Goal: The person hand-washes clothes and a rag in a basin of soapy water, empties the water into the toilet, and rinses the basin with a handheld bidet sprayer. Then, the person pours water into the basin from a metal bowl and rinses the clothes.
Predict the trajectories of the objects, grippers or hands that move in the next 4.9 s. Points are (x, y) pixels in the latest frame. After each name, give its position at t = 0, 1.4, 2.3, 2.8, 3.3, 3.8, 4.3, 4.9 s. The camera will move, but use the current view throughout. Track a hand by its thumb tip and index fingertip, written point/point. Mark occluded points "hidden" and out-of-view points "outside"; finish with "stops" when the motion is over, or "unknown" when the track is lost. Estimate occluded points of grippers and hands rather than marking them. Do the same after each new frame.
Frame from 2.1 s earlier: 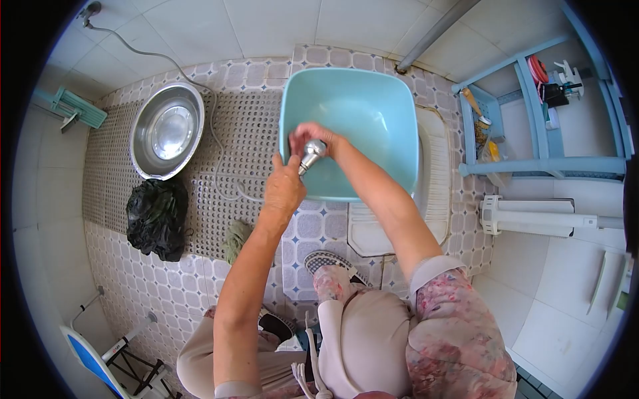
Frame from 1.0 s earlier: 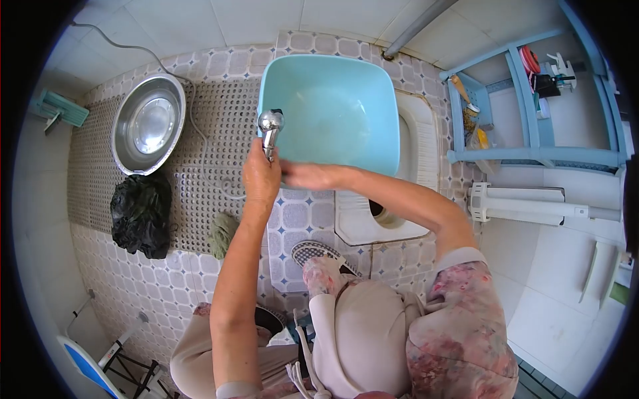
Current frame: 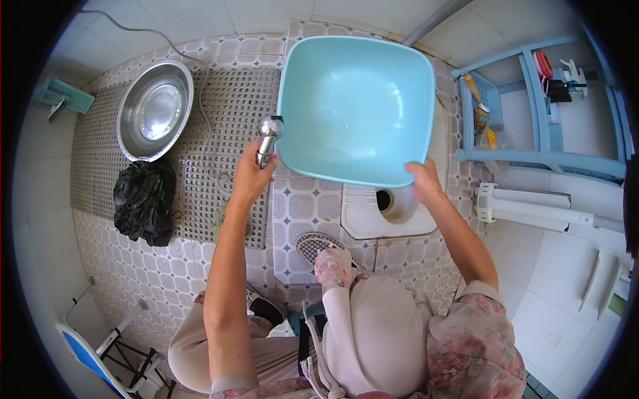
turquoise plastic basin: (356, 112) (377, 91) (320, 106) (324, 107) (324, 107) (324, 107) (326, 105) (253, 165)
chrome handheld sprayer with hose: (268, 136) (272, 149) (325, 140) (322, 147) (322, 147) (322, 147) (322, 147) (285, 175)
olive green rag: (220, 219) (220, 219) (220, 219) (220, 219) (220, 219) (220, 219) (226, 228) (183, 283)
left hand: (275, 160)/(271, 150) (265, 173)/(260, 155) (318, 157)/(324, 146) (227, 148)/(228, 138) (150, 234)/(150, 227) (180, 323)/(179, 317) (234, 259)/(220, 223) (195, 302)/(180, 291)
right hand: (407, 165)/(402, 154) (457, 118)/(450, 104) (359, 115)/(355, 101) (334, 121)/(327, 114) (394, 147)/(389, 133) (389, 194)/(391, 180) (357, 158)/(358, 155) (310, 177)/(310, 166)

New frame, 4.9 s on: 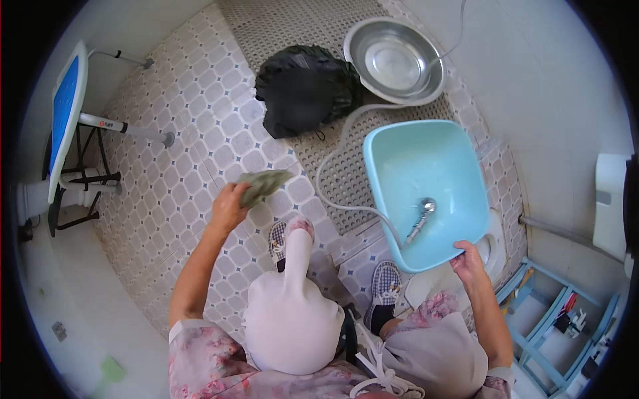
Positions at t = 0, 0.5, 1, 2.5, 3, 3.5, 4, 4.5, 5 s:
turquoise plastic basin: (427, 193) (383, 180) (357, 163) stops
chrome handheld sprayer with hose: (422, 216) (367, 166) (343, 146) (361, 134) hidden hidden hidden hidden hidden
bundle of dark wet clothes: (306, 90) (306, 90) (297, 82) (175, 98) (254, 55) (382, 153) (367, 169) (362, 169) (365, 165)
olive green rag: (262, 185) (242, 195) stops
left hand: (246, 207)/(248, 184) (287, 137)/(286, 91) (283, 99)/(295, 78) (105, 161)/(127, 115) (140, 119)/(201, 55) (379, 165)/(384, 146) (360, 185)/(352, 169) (350, 184)/(343, 172) (352, 180)/(342, 164)
right hand: (456, 244)/(454, 235) (432, 208)/(429, 204) (406, 182)/(405, 181) (310, 98)/(297, 106) (364, 70)/(292, 93) (401, 172)/(387, 172) (400, 149)/(412, 133) (362, 151)/(368, 148) (366, 136)/(364, 137)

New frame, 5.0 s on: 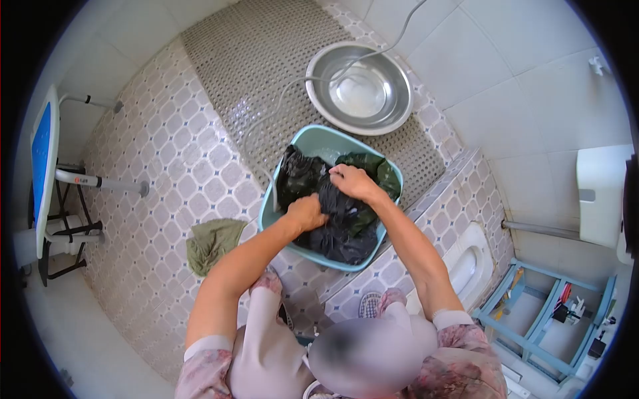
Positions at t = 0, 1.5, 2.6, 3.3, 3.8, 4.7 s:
round metal bowl: (359, 88) (365, 98) (392, 126) (405, 123) (402, 128) (415, 136)
bundle of dark wet clothes: (337, 202) (326, 221) stops
left hand: (326, 220)/(314, 204) (312, 106)/(301, 79) (353, 101)/(345, 91) (363, 101)/(362, 93) (351, 111)/(349, 101) (353, 131)/(349, 124)
right hand: (334, 176)/(334, 175) (385, 134)/(385, 131) (424, 151)/(427, 150) (445, 141)/(447, 140) (450, 145)/(452, 144) (468, 146)/(470, 146)

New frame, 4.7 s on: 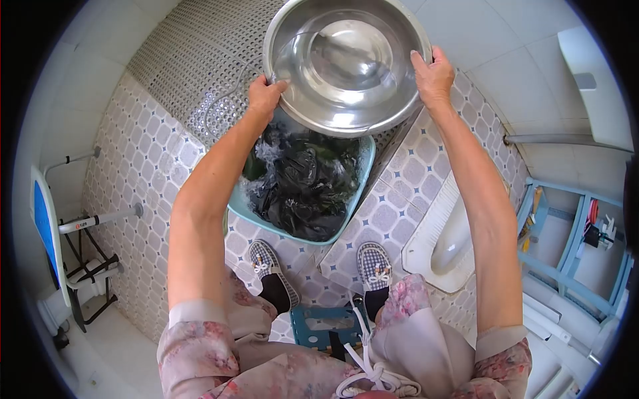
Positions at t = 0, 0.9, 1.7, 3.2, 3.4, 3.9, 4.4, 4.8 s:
chrome handheld sprayer with hose: hidden hidden hidden (379, 131) (384, 124) (371, 83) (333, 97) (436, 119)
round metal bowl: (347, 62) (389, 37) (453, 137) (460, 141) stops
left hand: (288, 83)/(284, 78) (324, 184)/(304, 134) (230, 166)/(225, 172) (281, 124)/(296, 121) (318, 118)/(322, 118) (364, 87)/(364, 66) (340, 142)/(338, 143) (322, 137)/(320, 138)
right hand: (413, 52)/(419, 52) (490, 75)/(504, 66) (472, 180)/(471, 180) (388, 106)/(381, 119) (392, 102)/(387, 116) (383, 69)/(370, 69) (319, 100)/(321, 101) (441, 98)/(433, 102)

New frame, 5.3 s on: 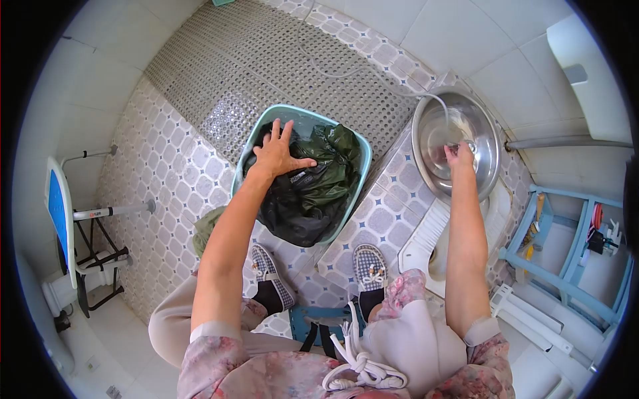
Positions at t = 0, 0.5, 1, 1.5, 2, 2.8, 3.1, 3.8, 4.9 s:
bundle of dark wet clothes: (305, 183) (307, 182) (305, 186) (298, 177) (298, 177) (298, 177) (298, 177) (298, 177) (296, 170)
left hand: (312, 166)/(292, 122) (304, 151)/(292, 140) (292, 161)/(295, 145) (200, 212)/(206, 193) (214, 255)/(215, 241) (267, 283)/(257, 271) (286, 312)/(282, 287) (374, 301)/(380, 285) (289, 156)/(267, 126)
right hand: (460, 139)/(457, 139) (384, 141)/(379, 134) (346, 160)/(339, 153) (409, 198)/(403, 191) (435, 269)/(431, 264) (465, 269)/(463, 263) (474, 269)/(472, 262) (453, 211)/(446, 199) (300, 177)/(301, 143)

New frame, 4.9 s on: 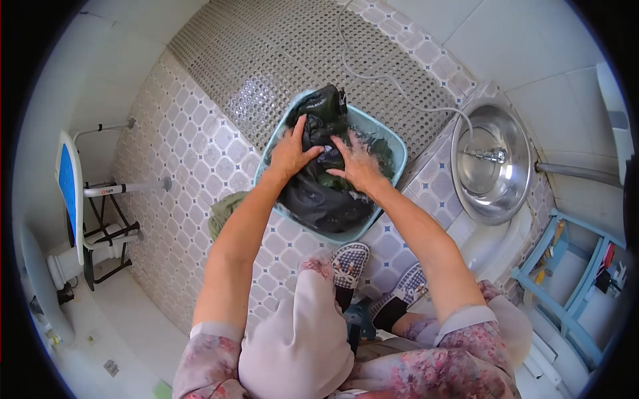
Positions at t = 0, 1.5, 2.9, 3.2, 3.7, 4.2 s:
bundle of dark wet clothes: (327, 165) (324, 177) (324, 170) (329, 172) (337, 184) (337, 182)
left hand: (321, 150)/(300, 114) (310, 178)/(322, 151) (330, 154)/(321, 119) (311, 147)/(309, 141) (289, 142)/(304, 140) (285, 137)/(297, 140)
right hand: (331, 173)/(336, 137) (338, 157)/(345, 157) (370, 123)/(365, 109) (366, 122)/(372, 114) (291, 121)/(299, 132) (291, 121)/(298, 131)

